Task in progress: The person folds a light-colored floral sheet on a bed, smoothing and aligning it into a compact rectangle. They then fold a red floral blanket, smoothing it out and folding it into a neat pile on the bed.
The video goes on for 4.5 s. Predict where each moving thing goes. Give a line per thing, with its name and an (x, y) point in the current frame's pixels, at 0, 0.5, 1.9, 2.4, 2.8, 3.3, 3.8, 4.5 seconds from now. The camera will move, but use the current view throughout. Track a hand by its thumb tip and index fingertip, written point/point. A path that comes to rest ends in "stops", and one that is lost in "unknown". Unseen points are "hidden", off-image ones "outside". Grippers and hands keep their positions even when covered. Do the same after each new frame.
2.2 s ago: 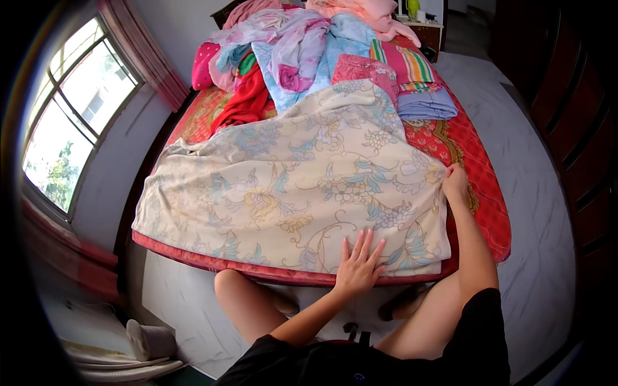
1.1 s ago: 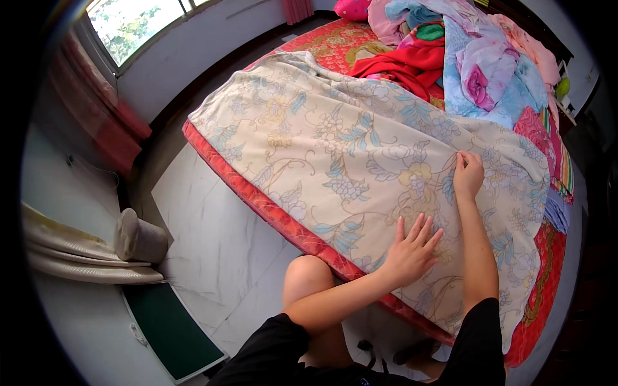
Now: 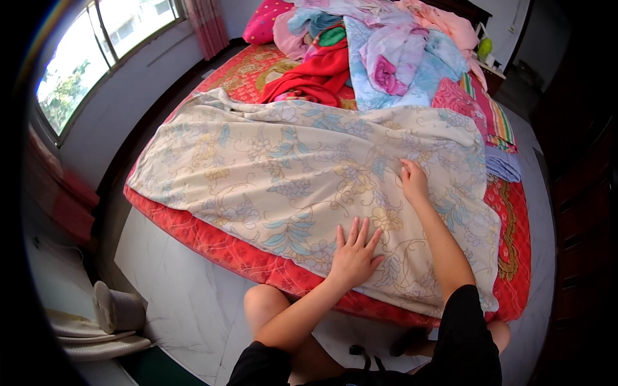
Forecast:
cream floral sheet: (323, 179) (334, 190) (424, 222) (413, 214) (393, 200) (375, 197) (371, 197) (344, 211)
left hand: (381, 257)/(380, 229) (397, 290)/(410, 267) (442, 310)/(447, 308) (455, 303)/(456, 300) (472, 296)/(478, 290) (471, 300)/(485, 276) (473, 299)/(484, 278) (475, 277)/(481, 267)
right hand: (404, 168)/(403, 160) (452, 189)/(454, 185) (482, 280)/(487, 275) (495, 259)/(497, 257) (487, 209)/(491, 208) (488, 195)/(498, 189) (487, 169)/(492, 163) (448, 192)/(452, 189)

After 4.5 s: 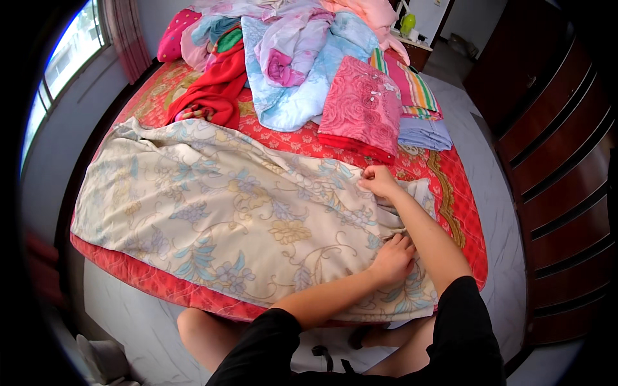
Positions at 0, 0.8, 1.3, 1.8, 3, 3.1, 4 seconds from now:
cream floral sheet: (251, 220) (255, 239) (264, 264) (313, 336) (307, 252) (313, 250) (347, 247)
left hand: (410, 260)/(415, 248) (314, 300)/(320, 294) (256, 259)/(258, 246) (173, 248)/(170, 236) (338, 285)/(341, 260) (344, 290)/(348, 266) (416, 195)/(412, 190)
right hand: (359, 175)/(364, 171) (395, 291)/(401, 274) (436, 331)/(448, 324) (527, 244)/(539, 239) outside unknown

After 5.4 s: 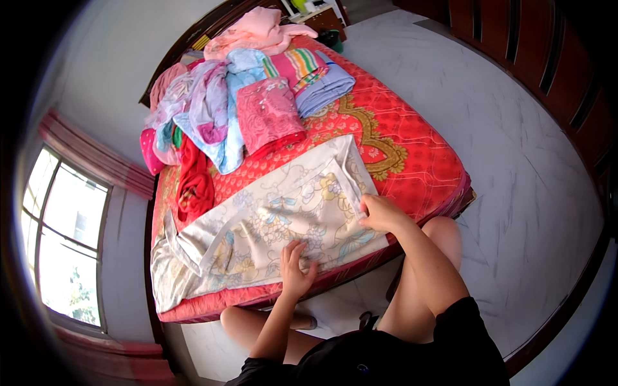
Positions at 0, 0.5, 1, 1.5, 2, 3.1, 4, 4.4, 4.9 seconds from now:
cream floral sheet: (266, 224) (250, 241) (250, 241) (250, 239) (259, 236) (241, 246) (257, 235) (244, 244) (216, 256)
left hand: (312, 257)/(305, 243) (283, 278)/(283, 273) (243, 246)/(229, 237) (228, 244)/(225, 244) (233, 209)/(225, 205) (220, 256)/(215, 257) (275, 276)/(264, 261) (251, 263)/(242, 254) (223, 275)/(211, 270)
right hand: (361, 224)/(364, 210) (390, 230)/(389, 224) (355, 196)/(362, 184) (360, 194)/(363, 193) (359, 159)/(361, 152) (390, 215)/(378, 212) (420, 164)/(423, 137) (293, 252)/(285, 239) (213, 241)/(207, 236)

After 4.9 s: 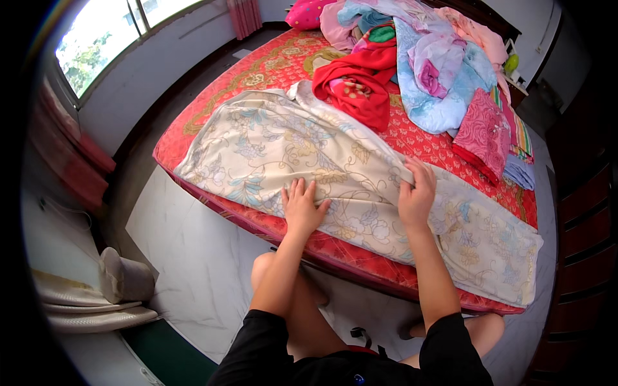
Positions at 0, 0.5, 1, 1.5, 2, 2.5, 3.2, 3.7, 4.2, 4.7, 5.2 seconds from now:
cream floral sheet: (362, 188) (347, 184) (346, 180) (307, 168) (268, 166) (265, 169) (293, 181) (243, 154) (260, 152) (199, 133) (188, 132)
left hand: (325, 202)/(313, 182) (270, 188)/(264, 174) (275, 195)/(274, 175) (272, 168)/(275, 163) (225, 128)/(236, 136) (219, 116)/(223, 114) (213, 182)/(214, 176) (206, 150)/(221, 171) (210, 178)/(216, 150) (206, 149)/(202, 135) (207, 146)/(203, 138)
right hand: (402, 183)/(403, 173) (359, 240)/(365, 226) (343, 217)/(361, 205) (300, 125)/(309, 123) (251, 233)/(253, 220) (221, 209)/(231, 194) (271, 220)/(287, 231) (268, 132)/(266, 135) (251, 170)/(272, 163) (181, 114)/(193, 99) (150, 131)/(158, 115)

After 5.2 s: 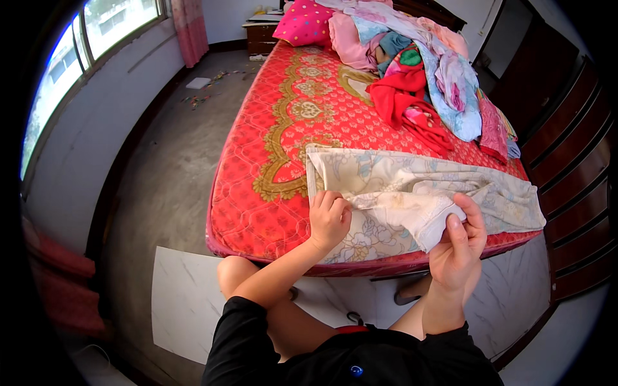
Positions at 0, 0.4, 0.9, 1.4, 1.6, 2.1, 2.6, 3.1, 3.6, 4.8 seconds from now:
cream floral sheet: (415, 201) (422, 202) (413, 200) (410, 204) (411, 204) (410, 200) (403, 197) (400, 190) (409, 195) (426, 201)
left hand: (344, 209)/(345, 201) (318, 193)/(311, 184) (328, 200)/(324, 192) (338, 194)/(338, 192) (334, 201)/(321, 192) (314, 199)/(308, 195) (323, 195)/(317, 190) (320, 192)/(306, 179) (316, 200)/(305, 190) (336, 239)/(338, 236)
right hand: (449, 218)/(454, 191) (371, 169)/(379, 145) (336, 218)/(349, 208) (352, 211)/(355, 201) (342, 217)/(340, 209) (327, 180)/(327, 175) (347, 154)/(346, 149) (332, 161)/(333, 146) (391, 212)/(395, 202) (450, 237)/(447, 237)

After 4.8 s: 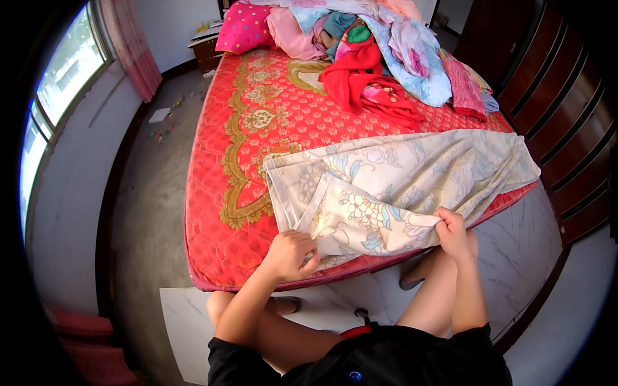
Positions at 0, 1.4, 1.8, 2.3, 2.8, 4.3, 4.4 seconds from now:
cream floral sheet: (401, 191) (380, 179) (385, 180) (388, 182) (380, 187) (434, 185) (436, 183)
left hand: (311, 253)/(312, 250) (291, 204)/(285, 204) (295, 204)/(288, 185) (284, 203)/(269, 186) (277, 201)/(269, 191) (292, 266)/(292, 265) (302, 265)/(302, 263)
right hand: (438, 222)/(434, 223) (291, 152)/(290, 148) (304, 181)/(296, 164) (293, 159)/(290, 152) (302, 246)/(297, 243) (442, 208)/(443, 202) (443, 204)/(444, 197)

